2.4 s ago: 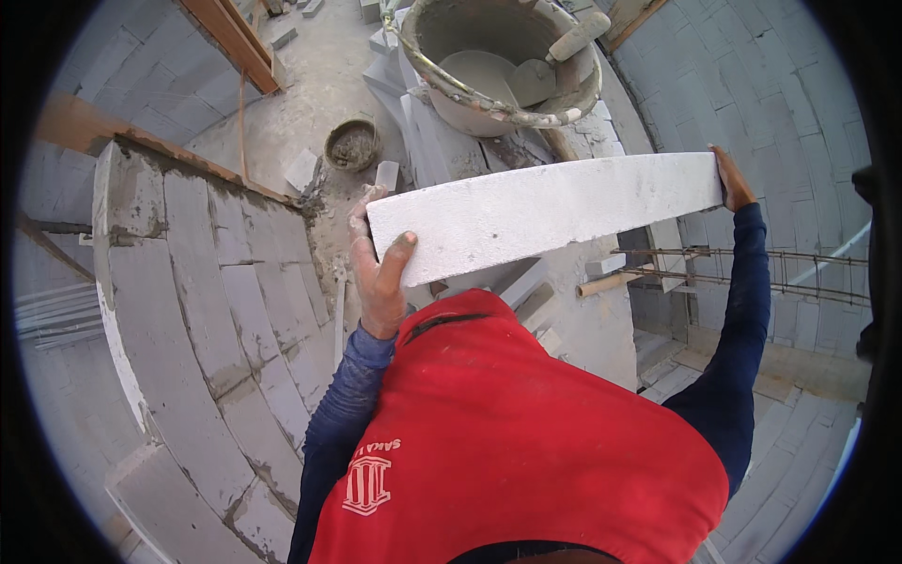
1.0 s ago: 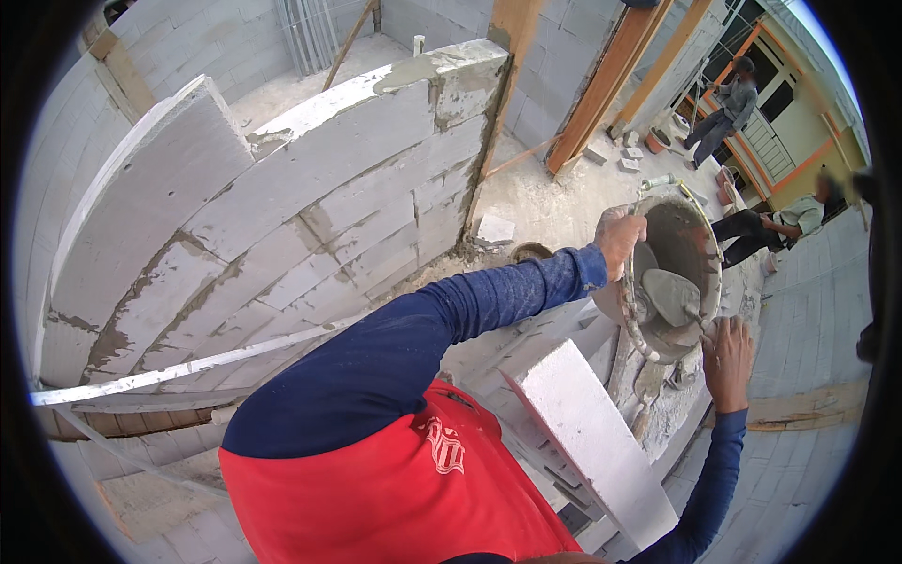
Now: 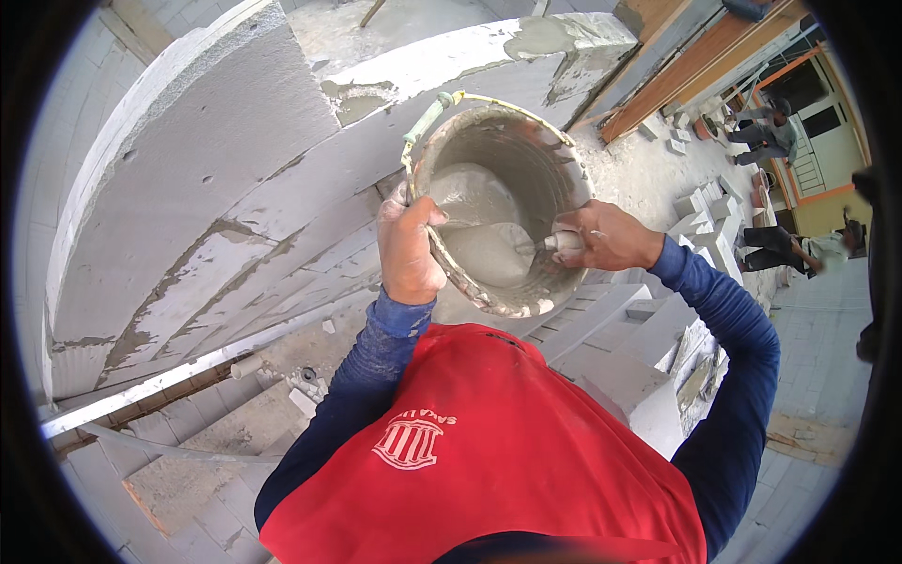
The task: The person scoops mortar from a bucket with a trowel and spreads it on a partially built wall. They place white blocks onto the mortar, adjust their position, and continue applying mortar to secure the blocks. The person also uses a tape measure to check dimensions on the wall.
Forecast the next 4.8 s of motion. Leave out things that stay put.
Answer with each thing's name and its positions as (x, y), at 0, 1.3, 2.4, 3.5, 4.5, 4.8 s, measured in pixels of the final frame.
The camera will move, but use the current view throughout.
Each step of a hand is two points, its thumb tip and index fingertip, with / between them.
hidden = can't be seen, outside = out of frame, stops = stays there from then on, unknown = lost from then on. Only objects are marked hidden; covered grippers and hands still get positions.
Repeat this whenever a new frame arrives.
mortar bucket with green handle grip: (499, 209) (487, 237) (501, 245) (547, 162) (487, 233) (488, 236)
rounded mortar trowel: (510, 251) (413, 51) (564, 46) (600, 133) (641, 37) (567, 45)
left hand: (437, 206)/(443, 171) (437, 247)/(445, 222) (452, 257)/(459, 235) (474, 173)/(470, 168) (425, 244)/(427, 230) (431, 246)/(435, 234)
right hand: (563, 259)/(563, 229) (489, 88)/(487, 72) (579, 65)/(602, 68) (648, 160)/(642, 144) (648, 54)/(653, 64) (580, 77)/(596, 78)

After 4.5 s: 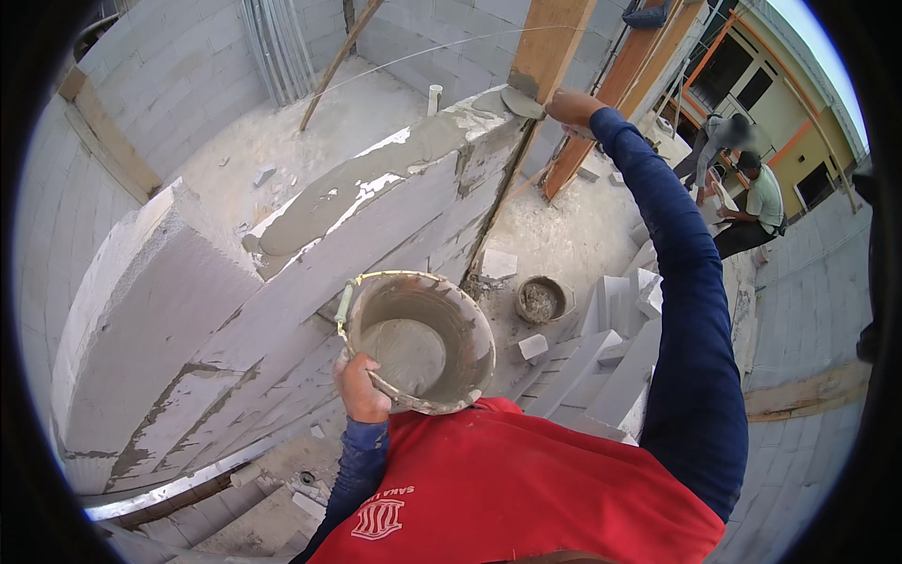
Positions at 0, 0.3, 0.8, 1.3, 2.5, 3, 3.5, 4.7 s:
mortar bucket with green handle grip: (419, 343) (419, 346) (420, 335) (401, 345) (397, 348) (467, 303) (488, 286) (433, 325)
rounded mortar trowel: (530, 104) (447, 150) (456, 319) (426, 291) (503, 112) (492, 302) (487, 316) (568, 68)
left hand: (367, 361)/(367, 348) (371, 363)/(373, 351) (380, 358)/(381, 337) (355, 373)/(358, 355) (355, 368)/(353, 348) (427, 313)/(427, 277) (444, 291)/(447, 267) (394, 336)/(393, 332)
right hand: (548, 114)/(556, 122) (473, 172)/(493, 165) (491, 332)/(481, 312) (491, 281)/(483, 252) (540, 130)/(550, 149) (528, 308)/(530, 294) (529, 329)/(522, 308) (573, 89)/(581, 109)

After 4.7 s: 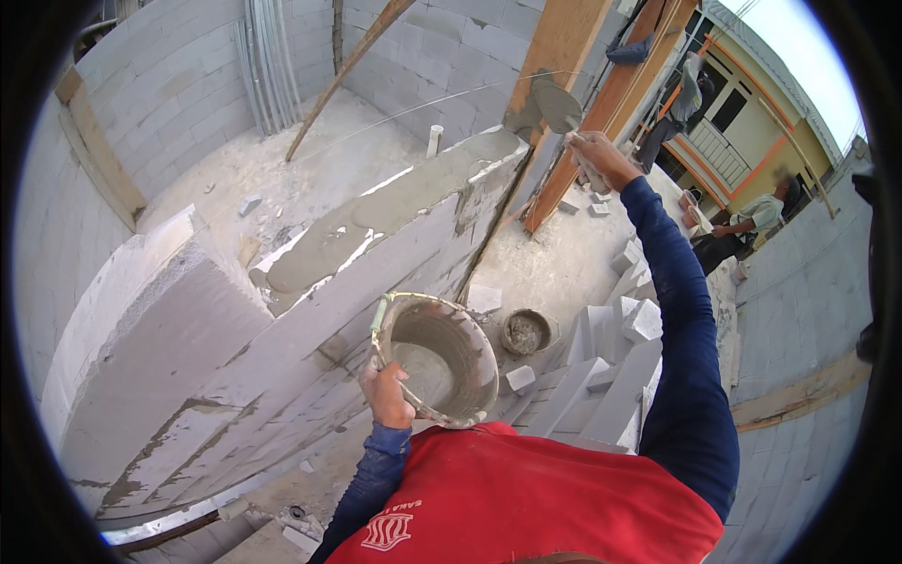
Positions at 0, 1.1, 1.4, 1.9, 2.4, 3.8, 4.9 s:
mortar bucket with green handle grip: (435, 360) (439, 367) (439, 361) (465, 349) (437, 364) (416, 385) (387, 387)
rounded mortar trowel: (561, 110) (540, 142) (535, 201) (469, 346) (446, 379) (425, 379) (265, 264)
left hand: (397, 371)/(396, 367) (401, 371)/(397, 354) (402, 375)/(400, 355) (435, 361)/(435, 335) (393, 384)/(394, 376) (377, 405)/(372, 387) (345, 409)/(347, 405)
right hand: (566, 131)/(571, 149) (552, 158)/(558, 169) (559, 229)/(567, 241) (498, 340)/(497, 329) (487, 378)/(478, 354) (463, 368)/(460, 365) (334, 302)/(345, 279)

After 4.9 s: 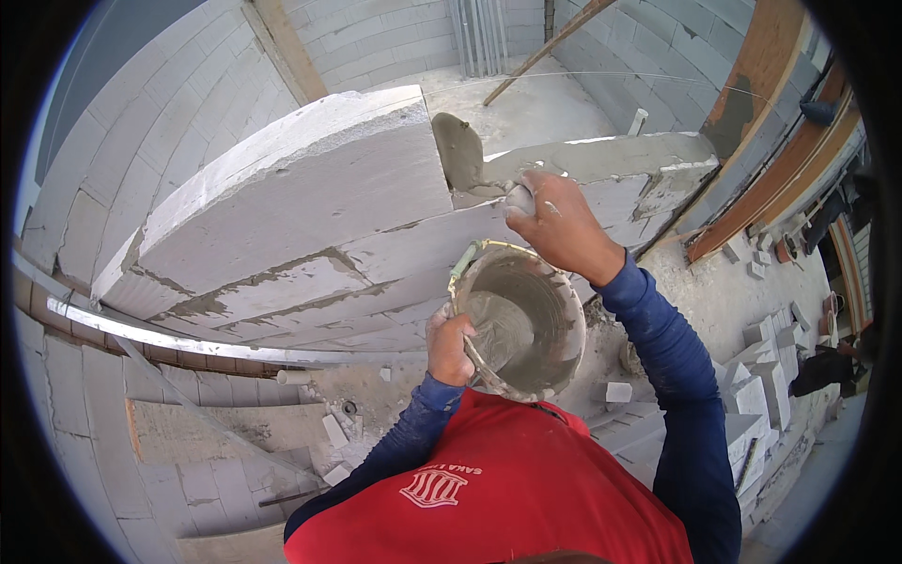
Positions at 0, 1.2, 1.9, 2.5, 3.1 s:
mortar bucket with green handle grip: (517, 320) (547, 326) (536, 324) (539, 325) (580, 336)
rounded mortar trowel: (465, 159) (572, 312) (544, 209) (564, 148) (594, 353)
left hand: (469, 322)/(473, 319) (502, 317)/(507, 309) (505, 316)/(515, 305) (502, 318)/(515, 301) (536, 302)/(531, 300)
right hand: (515, 215)/(531, 201) (613, 361)/(620, 328) (592, 280)/(589, 239) (607, 164)/(606, 156) (618, 393)/(632, 371)

